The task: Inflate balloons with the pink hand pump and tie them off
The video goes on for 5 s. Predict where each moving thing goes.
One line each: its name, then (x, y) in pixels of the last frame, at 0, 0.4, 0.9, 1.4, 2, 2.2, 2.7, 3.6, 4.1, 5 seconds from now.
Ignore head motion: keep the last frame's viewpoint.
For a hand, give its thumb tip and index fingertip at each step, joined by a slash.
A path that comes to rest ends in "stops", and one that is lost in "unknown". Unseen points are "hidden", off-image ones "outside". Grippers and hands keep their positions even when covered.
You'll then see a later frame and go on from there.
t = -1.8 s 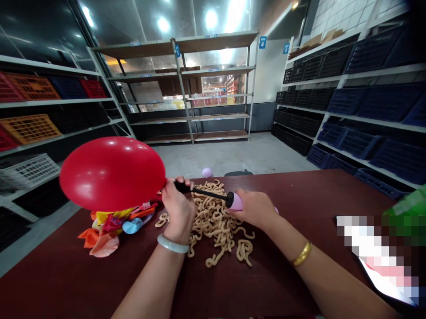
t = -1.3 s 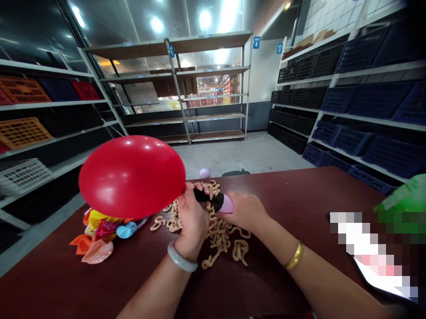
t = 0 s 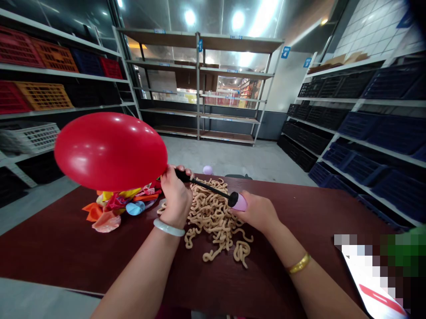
plain red balloon: (111, 152) (173, 156) (132, 153) (168, 154) (120, 148) (113, 143) (180, 151) (141, 153) (167, 158) (174, 147)
left hand: (176, 163)/(173, 169) (210, 180)/(210, 185) (189, 167)/(188, 172) (209, 177)/(208, 183) (182, 163)/(180, 168) (175, 163)/(174, 167) (216, 181)/(215, 186) (198, 170)/(196, 175) (215, 177)/(215, 182) (217, 180)/(217, 184)

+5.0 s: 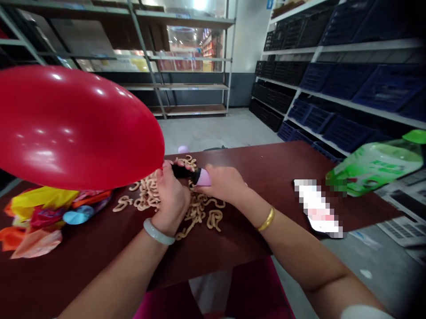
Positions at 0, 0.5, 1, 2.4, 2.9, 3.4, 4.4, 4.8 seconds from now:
plain red balloon: (77, 127) (121, 132) (22, 158) (222, 110) (231, 97) (203, 100) (146, 113) (134, 117)
pink hand pump: (204, 178) (201, 184) (214, 172) hidden (213, 190) stops
left hand: (170, 159)/(171, 164) (166, 161)/(166, 162) (127, 155)/(130, 157) (188, 169)/(189, 182) (194, 166)/(197, 172) (189, 165)/(188, 164) (172, 161)/(173, 157) (163, 154)/(163, 153)
right hand: (193, 188)/(207, 174) (199, 191)/(190, 169) (211, 178)/(208, 161) (191, 165)/(189, 166) (196, 152)/(203, 151) (184, 159)/(187, 158) (158, 152)/(159, 157) (159, 163)/(164, 165)

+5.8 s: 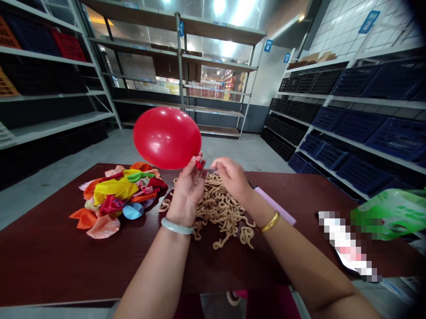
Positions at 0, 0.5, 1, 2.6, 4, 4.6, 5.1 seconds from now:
plain red balloon: (167, 138) (155, 134) (151, 133) (199, 140) (229, 149) (229, 147) (226, 150)
beige curly balloon tie: hidden hidden (205, 167) (201, 173) (215, 173) (224, 183) (230, 188)
left hand: (196, 158)/(195, 157) (190, 157)/(191, 161) (185, 156)/(188, 162) (215, 171)/(210, 170) (218, 168)/(218, 174) (226, 179)/(225, 182) (224, 180)/(224, 181)
right hand: (218, 165)/(212, 166) (205, 184)/(206, 181) (206, 165)/(205, 167) (212, 171)/(210, 179) (220, 181)/(218, 182) (228, 181)/(227, 179) (231, 182)/(231, 183)

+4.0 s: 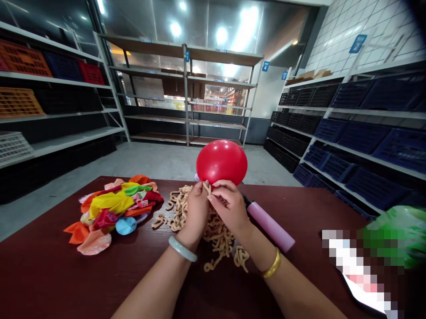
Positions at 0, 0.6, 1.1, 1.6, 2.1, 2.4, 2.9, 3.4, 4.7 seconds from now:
plain red balloon: (222, 163) (223, 162) (221, 164) (226, 160) (221, 153) (229, 157) (225, 157) (226, 156) (229, 159)
beige curly balloon tie: (208, 188) (217, 198) (224, 203) (222, 203) (224, 193) stops
left hand: (211, 182)/(212, 188) (220, 194)/(219, 196) (219, 194)/(219, 196) (219, 189)/(221, 193) (225, 192)/(227, 193) (223, 191)/(225, 193) (224, 192)/(227, 193) (223, 190)/(225, 194) (226, 189)/(226, 193)
right hand: (212, 196)/(210, 197) (221, 196)/(220, 194) (224, 196)/(225, 197) (228, 191)/(223, 194) (229, 192)/(229, 192) (228, 192)/(227, 194) (229, 192)/(229, 193) (229, 191)/(227, 192) (236, 184)/(237, 185)

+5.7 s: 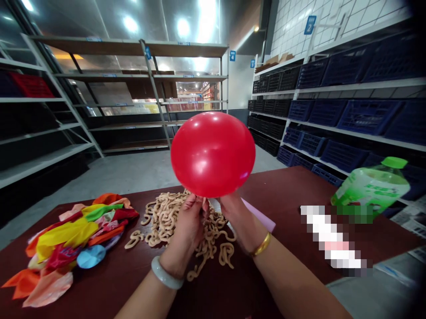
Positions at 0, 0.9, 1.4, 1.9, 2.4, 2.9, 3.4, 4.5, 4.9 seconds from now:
plain red balloon: (213, 154) (191, 151) (172, 176) hidden hidden hidden hidden hidden hidden
pink hand pump: (257, 214) (257, 214) (257, 214) (257, 214) (257, 214) (257, 214) (247, 211) (214, 203) (214, 203)
beige curly balloon tie: (205, 204) (199, 172) hidden hidden hidden hidden hidden hidden hidden
red balloon with printed pattern: (128, 214) (128, 214) (128, 214) (139, 194) (198, 182) (215, 189) (168, 183) (159, 191) (168, 190)
left hand: (206, 195)/(204, 205) (189, 190)/(192, 194) unknown
right hand: (209, 182)/(207, 188) (201, 169)/(203, 172) (135, 204)/(133, 201) (118, 190)/(128, 196) (179, 184)/(180, 181) (200, 189)/(191, 188) (237, 218)/(243, 206) (209, 212)/(215, 200) (209, 212)/(216, 201)

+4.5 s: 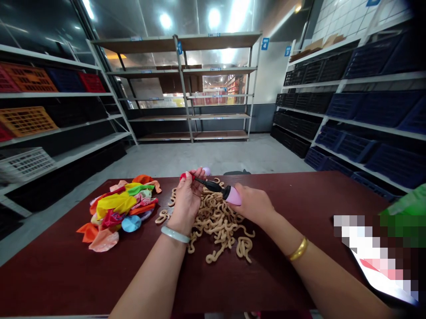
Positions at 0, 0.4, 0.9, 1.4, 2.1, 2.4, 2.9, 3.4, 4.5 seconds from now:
red balloon with printed pattern: (184, 177) (193, 177) (197, 180) (194, 179) (185, 183) (142, 172) (171, 172) (128, 174) (123, 172)
left hand: (190, 171)/(194, 172) (199, 173)/(204, 175) (211, 177)/(215, 175) (200, 173)/(210, 175) (201, 175)/(201, 179) (165, 169)/(167, 171) (198, 174)/(201, 179) (158, 171)/(163, 175) (162, 168)/(162, 174)

